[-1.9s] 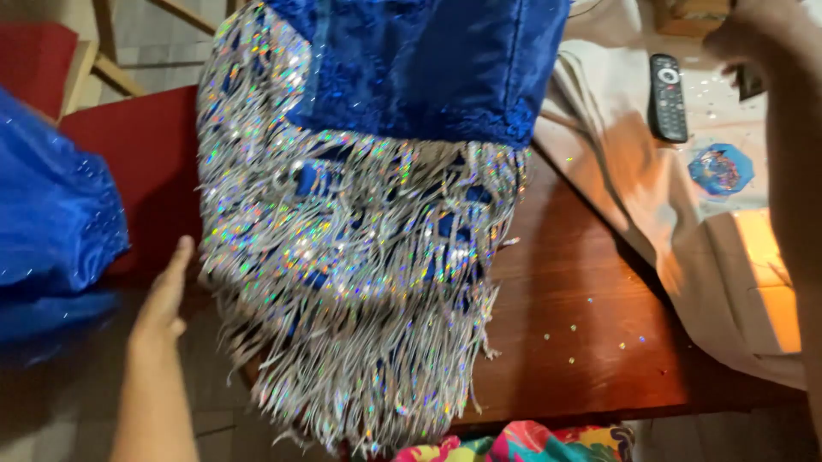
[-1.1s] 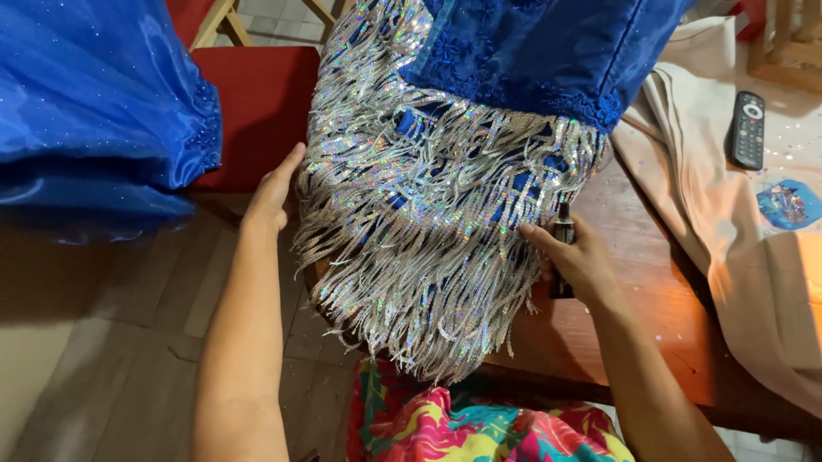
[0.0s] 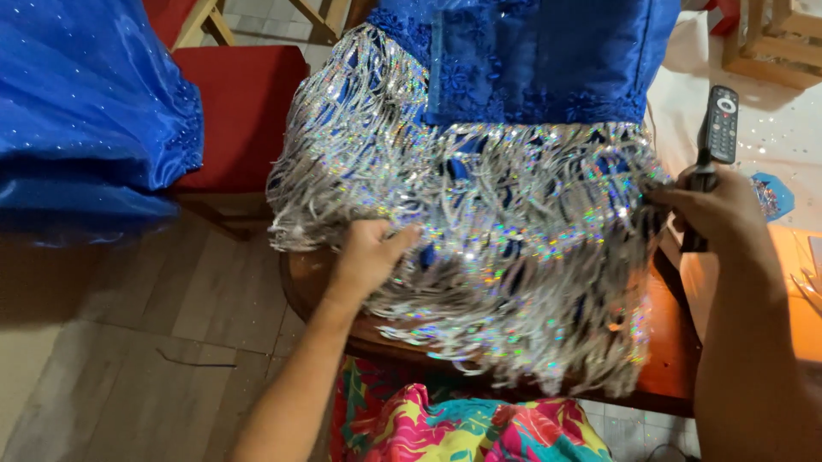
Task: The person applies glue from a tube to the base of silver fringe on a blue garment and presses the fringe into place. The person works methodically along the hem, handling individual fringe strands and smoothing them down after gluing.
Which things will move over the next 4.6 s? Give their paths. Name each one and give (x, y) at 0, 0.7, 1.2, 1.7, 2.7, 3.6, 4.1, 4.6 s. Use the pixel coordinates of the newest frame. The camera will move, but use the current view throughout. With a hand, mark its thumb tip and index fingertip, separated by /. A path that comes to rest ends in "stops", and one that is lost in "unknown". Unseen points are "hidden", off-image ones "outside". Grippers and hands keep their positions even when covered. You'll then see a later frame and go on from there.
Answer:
blue garment with silver fringe: (482, 173) (463, 207) stops
black glue tube: (699, 205) (716, 202) (505, 428) (479, 400) (467, 371) (539, 352) (545, 373) (518, 365)
small black tube cap: (704, 157) (705, 154) hidden hidden hidden (332, 280) stops
left hand: (417, 228)/(383, 250) (377, 279)/(370, 256) (471, 442)/(460, 411) (460, 403)/(420, 406) (421, 369)/(407, 380) (353, 310)/(340, 310) (386, 327)/(386, 320) (429, 367)/(451, 375)
right hand: (642, 187)/(679, 198) (657, 191)/(684, 184) (485, 461)/(471, 450) (453, 413)/(477, 408) (445, 393)/(435, 359) (553, 359)/(524, 321) (553, 389)/(558, 363) (541, 379)/(530, 350)

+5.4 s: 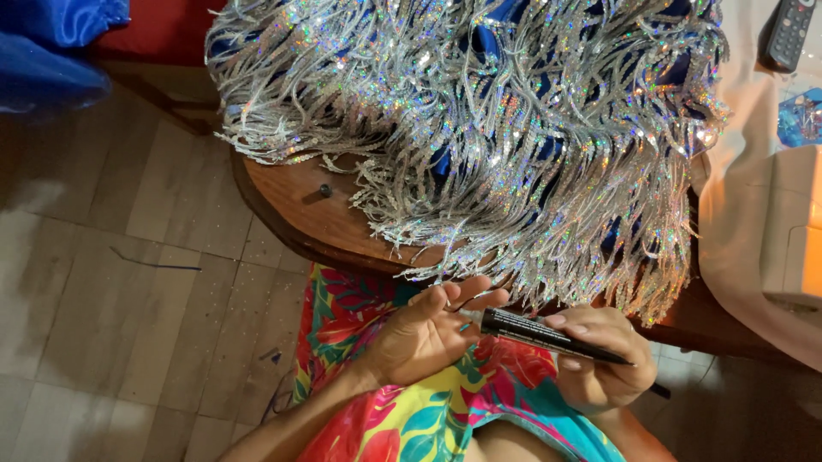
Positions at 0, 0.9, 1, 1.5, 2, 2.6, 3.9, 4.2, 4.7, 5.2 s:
black glue tube: (546, 338) (536, 335) (537, 334) (538, 340) (535, 340) (534, 341) (504, 268) (506, 264) (510, 266) (523, 266)
left hand: (440, 292)/(455, 293) (446, 299)/(462, 294) (451, 306)/(462, 295) (452, 304)/(462, 292) (452, 303)/(462, 293) (451, 299)/(462, 291) (438, 329)/(441, 323) (423, 320)/(423, 321) (416, 310)/(405, 332) (424, 318)/(424, 320)
right hand: (571, 354)/(574, 329) (559, 354)/(564, 329) (559, 352)/(565, 328) (547, 362)/(567, 336) (544, 357)/(565, 336) (539, 353)/(561, 335) (525, 244)/(500, 235) (527, 241)/(498, 238) (526, 242)/(499, 241) (542, 243)/(514, 249)

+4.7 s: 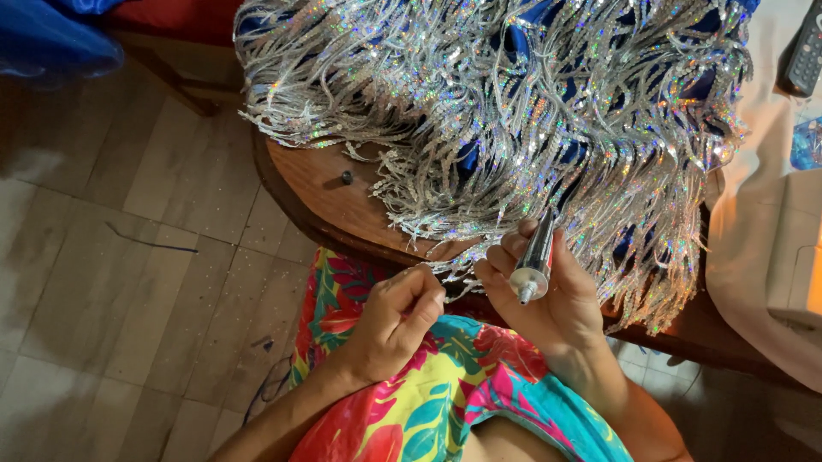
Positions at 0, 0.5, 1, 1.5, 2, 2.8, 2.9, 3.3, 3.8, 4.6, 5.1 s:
black glue tube: (537, 257) (548, 257) (605, 291) (657, 334) (651, 339) (512, 229) (523, 224) (584, 283) (634, 279) (636, 290) (611, 291)
left hand: (440, 294)/(426, 315) (445, 303)/(445, 305) (433, 280)/(408, 296) (479, 225)/(466, 227) (477, 243)/(475, 249) (476, 260)/(477, 260) (477, 258)/(477, 260) (481, 259)/(483, 260) (480, 230)/(477, 231) (495, 235)/(490, 231) (501, 239)/(506, 241)
right hand: (555, 234)/(527, 232) (570, 236)/(540, 240) (631, 276)/(606, 272) (691, 326)/(656, 316) (682, 324)/(650, 316) (546, 215)/(516, 214) (552, 223)/(521, 211) (609, 301)/(609, 280) (663, 295)/(660, 273) (667, 306)/(662, 285) (637, 310)/(639, 287)

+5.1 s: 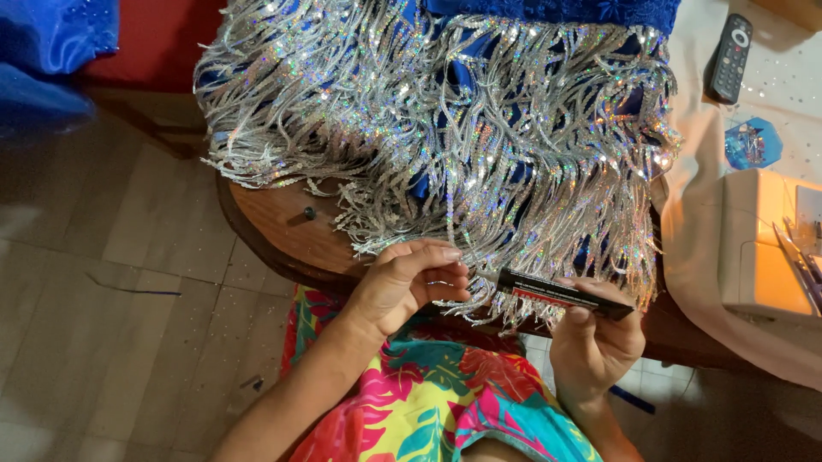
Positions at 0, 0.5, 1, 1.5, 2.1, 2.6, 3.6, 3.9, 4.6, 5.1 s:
black glue tube: (560, 295) (545, 291) (545, 290) (544, 294) (540, 298) (542, 311) (594, 322) (595, 320) (595, 322) (608, 319)
left hand: (453, 254)/(459, 256) (458, 255)/(466, 261) (460, 254)/(469, 261) (459, 255)/(469, 262) (460, 257)/(470, 263) (457, 253)/(467, 261) (440, 272)/(441, 271) (430, 277)/(436, 276) (413, 306)/(406, 312) (265, 291)/(268, 348)
right hand: (583, 311)/(586, 289) (563, 305)/(569, 287) (560, 303)/(568, 289) (559, 308)/(567, 294) (550, 312)/(564, 298) (550, 323)/(567, 314) (618, 346)/(623, 319) (622, 342)/(625, 316) (620, 343)/(622, 315) (636, 341)/(634, 316)

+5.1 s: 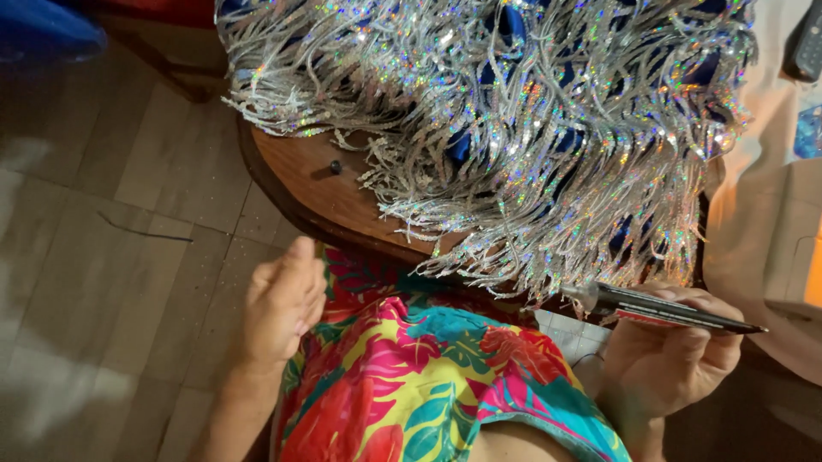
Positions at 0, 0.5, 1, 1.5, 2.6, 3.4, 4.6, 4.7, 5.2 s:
black glue tube: (665, 311) (655, 314) (633, 316) (599, 319) (600, 298) (574, 299) (537, 230) (547, 217) (510, 244)
left hand: (298, 250)/(299, 309) (388, 288)/(390, 266) (420, 274)/(420, 281) (482, 267)/(495, 269) (479, 253)/(490, 250) (481, 256)/(491, 259) (480, 283)/(485, 284) (476, 278)/(479, 280) (469, 304)/(467, 298)
right hand: (699, 338)/(695, 309) (686, 341)/(684, 311) (664, 337)/(660, 309) (623, 342)/(631, 321) (626, 319)/(627, 295) (589, 314)/(602, 298) (569, 212)/(535, 217) (572, 200)/(540, 200) (537, 220)/(503, 225)

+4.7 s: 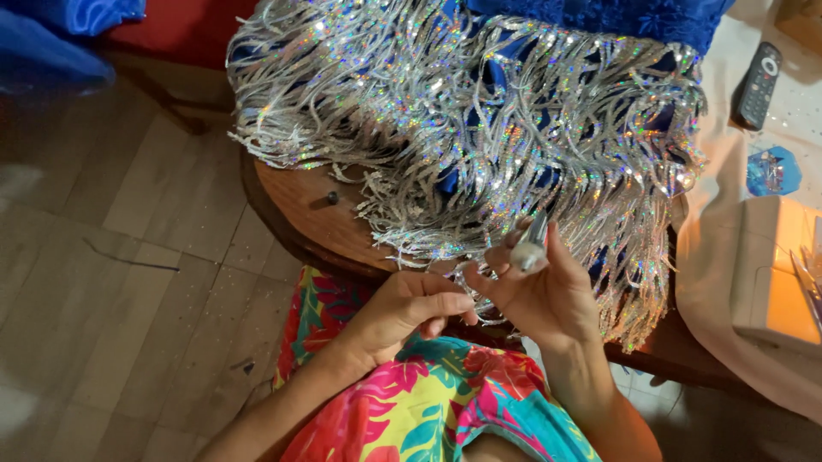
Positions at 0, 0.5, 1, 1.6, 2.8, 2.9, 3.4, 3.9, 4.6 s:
black glue tube: (533, 243) (501, 267) (508, 266) (508, 271) (574, 337) (579, 341) (574, 322) (494, 247) (461, 241)
left hand: (470, 299)/(472, 301) (464, 323)/(461, 317) (450, 315)/(450, 312) (442, 317)/(445, 314) (412, 251)/(395, 261) (413, 254)/(398, 264) (424, 258)/(422, 258) (424, 270)/(427, 273) (387, 279)/(402, 283)
right hand: (555, 227)/(526, 227) (524, 245)/(494, 250) (531, 244)/(504, 244) (531, 249)/(505, 248) (593, 320)/(567, 317) (600, 318)/(574, 319) (608, 315)/(583, 298) (530, 245)/(501, 238) (489, 232)/(467, 233)

